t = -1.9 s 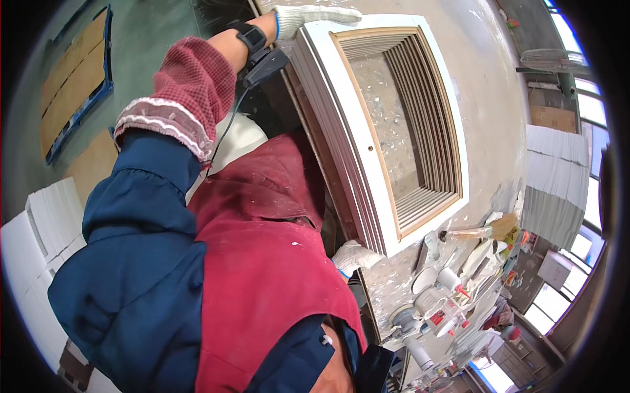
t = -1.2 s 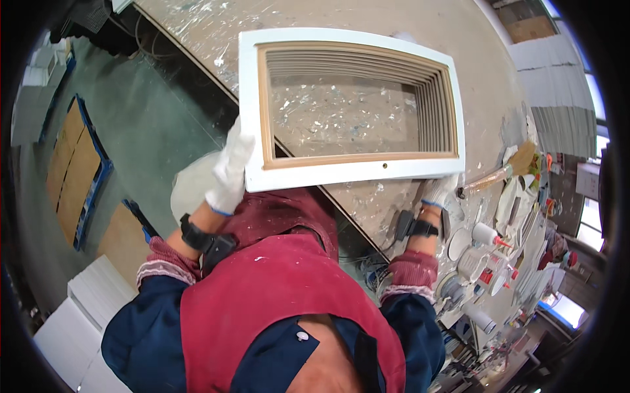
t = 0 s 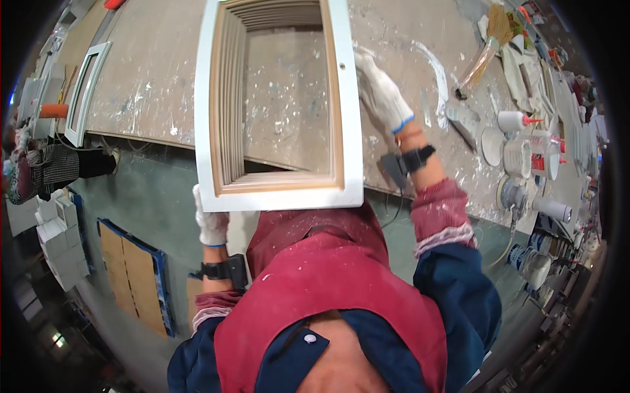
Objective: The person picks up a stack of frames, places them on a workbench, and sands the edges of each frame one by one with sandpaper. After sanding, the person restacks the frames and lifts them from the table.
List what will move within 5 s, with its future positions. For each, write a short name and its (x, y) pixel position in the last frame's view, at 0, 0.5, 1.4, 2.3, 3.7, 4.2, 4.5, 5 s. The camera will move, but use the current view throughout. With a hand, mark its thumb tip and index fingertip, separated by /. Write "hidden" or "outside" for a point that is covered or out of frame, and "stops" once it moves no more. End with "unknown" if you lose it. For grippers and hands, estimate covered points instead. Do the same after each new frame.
stack of white wooden frames: (281, 93) (305, 96) (308, 102) (305, 106) (309, 83) (318, 74) (335, 67) (343, 66)
left hand: (219, 190)/(212, 179) (258, 186)/(239, 174) (233, 178)/(222, 152) (272, 181)/(251, 153) (315, 171)/(288, 139) (327, 172)/(301, 135) (350, 187)/(332, 137) (280, 128)/(310, 76)
right hand: (365, 64)/(349, 59) (403, 114)/(385, 102) (390, 132)/(390, 113) (376, 131)/(386, 112) (394, 94)/(392, 85) (407, 86)/(402, 78) (418, 83)/(420, 74) (452, 124)/(466, 111)

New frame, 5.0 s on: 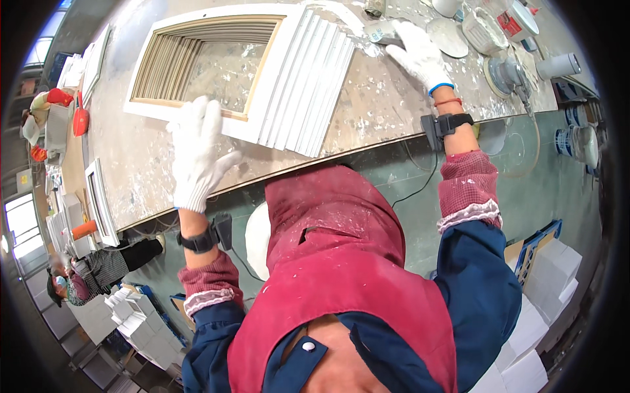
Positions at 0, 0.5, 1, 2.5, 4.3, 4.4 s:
folded sheet of sandpaper: (384, 33) (351, 45) (266, 114) (260, 70) (305, 129) (310, 115)
left hand: (228, 155)/(213, 106) (235, 133)/(237, 111) (239, 143)/(242, 114) (237, 137)/(240, 108) stops
right hand: (390, 46)/(394, 24) (347, 71)/(352, 61) (268, 144)/(267, 130) (265, 75)/(269, 67) (301, 150)/(299, 137) (305, 135)/(305, 125)

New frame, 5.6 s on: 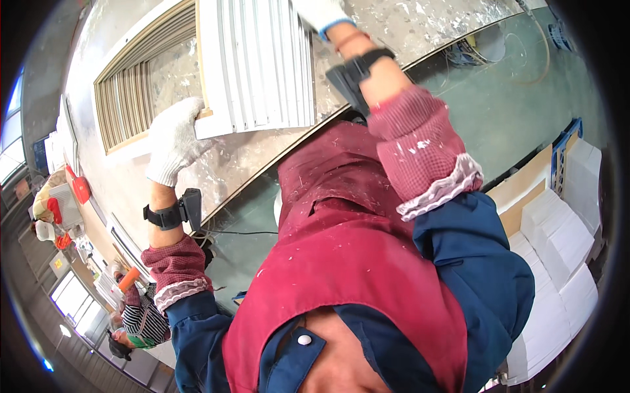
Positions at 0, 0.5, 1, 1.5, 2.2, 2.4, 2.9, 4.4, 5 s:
stack of white wooden frames: (197, 74) (194, 73) (194, 81) (188, 80) (187, 78) (187, 83) (182, 76) (190, 65) (188, 75)
folded sheet of sandpaper: hidden (289, 22) (279, 116) (260, 108) (224, 96) (207, 39) hidden outside (299, 71)
right hand: outside (277, 40)/(278, 29) (290, 137)/(282, 122) (236, 41)/(238, 36) (237, 115)/(220, 102) (235, 103)/(220, 87) outside outside (297, 109)/(301, 98)

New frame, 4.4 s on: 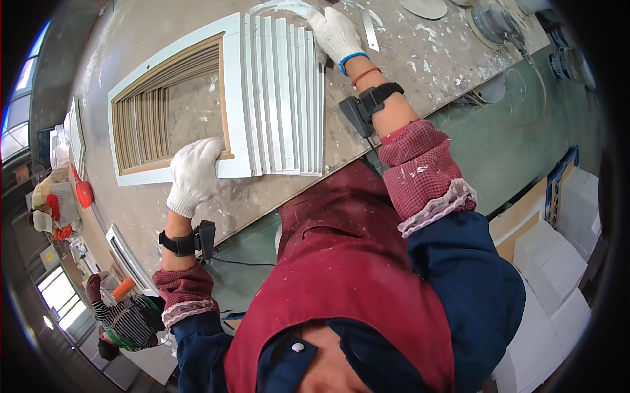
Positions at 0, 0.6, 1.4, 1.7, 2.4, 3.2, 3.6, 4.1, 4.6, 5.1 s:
stack of white wooden frames: (212, 103) (210, 110) (204, 109) (199, 111) (208, 103) (206, 165) (205, 164) (209, 164) (203, 172) (203, 175)
folded sheet of sandpaper: (315, 17) (314, 125) (258, 206) (329, 75) (391, 34) stops
left hand: (237, 172)/(222, 148) (229, 165)/(219, 138) (234, 161)/(224, 143) (241, 160)/(227, 139) (239, 163)/(231, 148) (264, 227)/(230, 199) (197, 224)/(160, 214) (185, 226)/(192, 218) (171, 249)/(188, 224) (196, 250)/(198, 246)
right hand: (309, 17)/(321, 22) (308, 160)/(312, 149) (273, 220)/(268, 215) (330, 102)/(333, 79) (293, 4)/(296, 11) (303, 177)/(294, 132) (277, 132)/(266, 99) (220, 133)/(231, 97) (220, 170)/(228, 110) (219, 173)/(225, 110)

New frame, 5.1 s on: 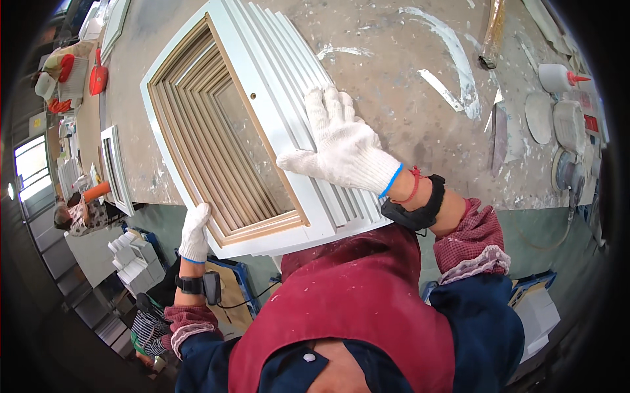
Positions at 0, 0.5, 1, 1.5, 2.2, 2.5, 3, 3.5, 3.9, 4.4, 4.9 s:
stack of white wooden frames: (251, 138) (259, 148) (261, 143) (247, 131) (257, 129) (254, 127) (258, 130) (262, 141) (263, 140) (263, 135) (259, 126)
folded sheet of sandpaper: (506, 136) (506, 136) (506, 136) (320, 185) (232, 8) (238, 89) (277, 30) (302, 46) (398, 228) (351, 174) (271, 95)
left hand: (203, 206)/(205, 200) (211, 209)/(178, 185) (303, 229)/(288, 179) (306, 234)/(284, 202) (302, 242)/(297, 213) (301, 240)/(296, 210) (311, 237)/(295, 205) (309, 237)/(289, 205) (307, 235)/(287, 199) (309, 233)/(292, 198) (306, 230)/(296, 212)
right hand: (285, 161)/(322, 90) (464, 128)/(486, 98) (492, 134)/(513, 118) (339, 218)/(349, 192) (238, 25)/(238, 16) (255, 111)/(248, 106) (295, 55)/(287, 42) (304, 64)/(303, 50) (404, 250)/(401, 238) unknown

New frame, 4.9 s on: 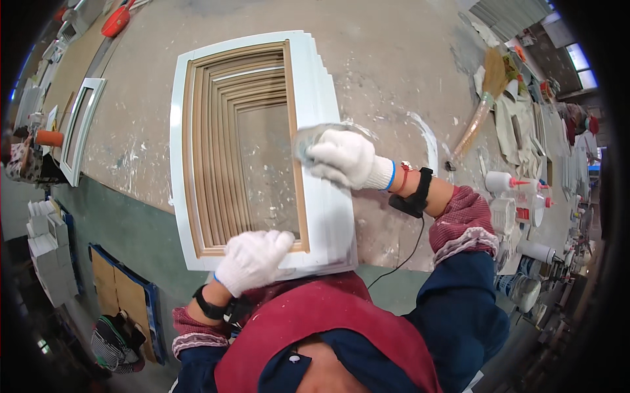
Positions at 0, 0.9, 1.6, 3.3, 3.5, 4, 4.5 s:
stack of white wooden frames: (261, 157) (262, 153) (264, 170) (271, 179) (280, 178) (280, 184) (288, 192)
folded sheet of sandpaper: (315, 140) (315, 41) (336, 105) (430, 192) stops
left hand: (286, 262)/(282, 244) (280, 266)/(280, 241) (284, 270)/(277, 238) (192, 189)/(193, 176) (217, 200)/(222, 187) (229, 223)/(229, 199) (223, 227)/(228, 212)
right hand: (319, 161)/(311, 145) (314, 52)/(315, 45) (332, 124)/(331, 112) (354, 208)/(361, 183) (368, 208)/(358, 184) (355, 238)/(363, 206) (351, 266)/(365, 232)

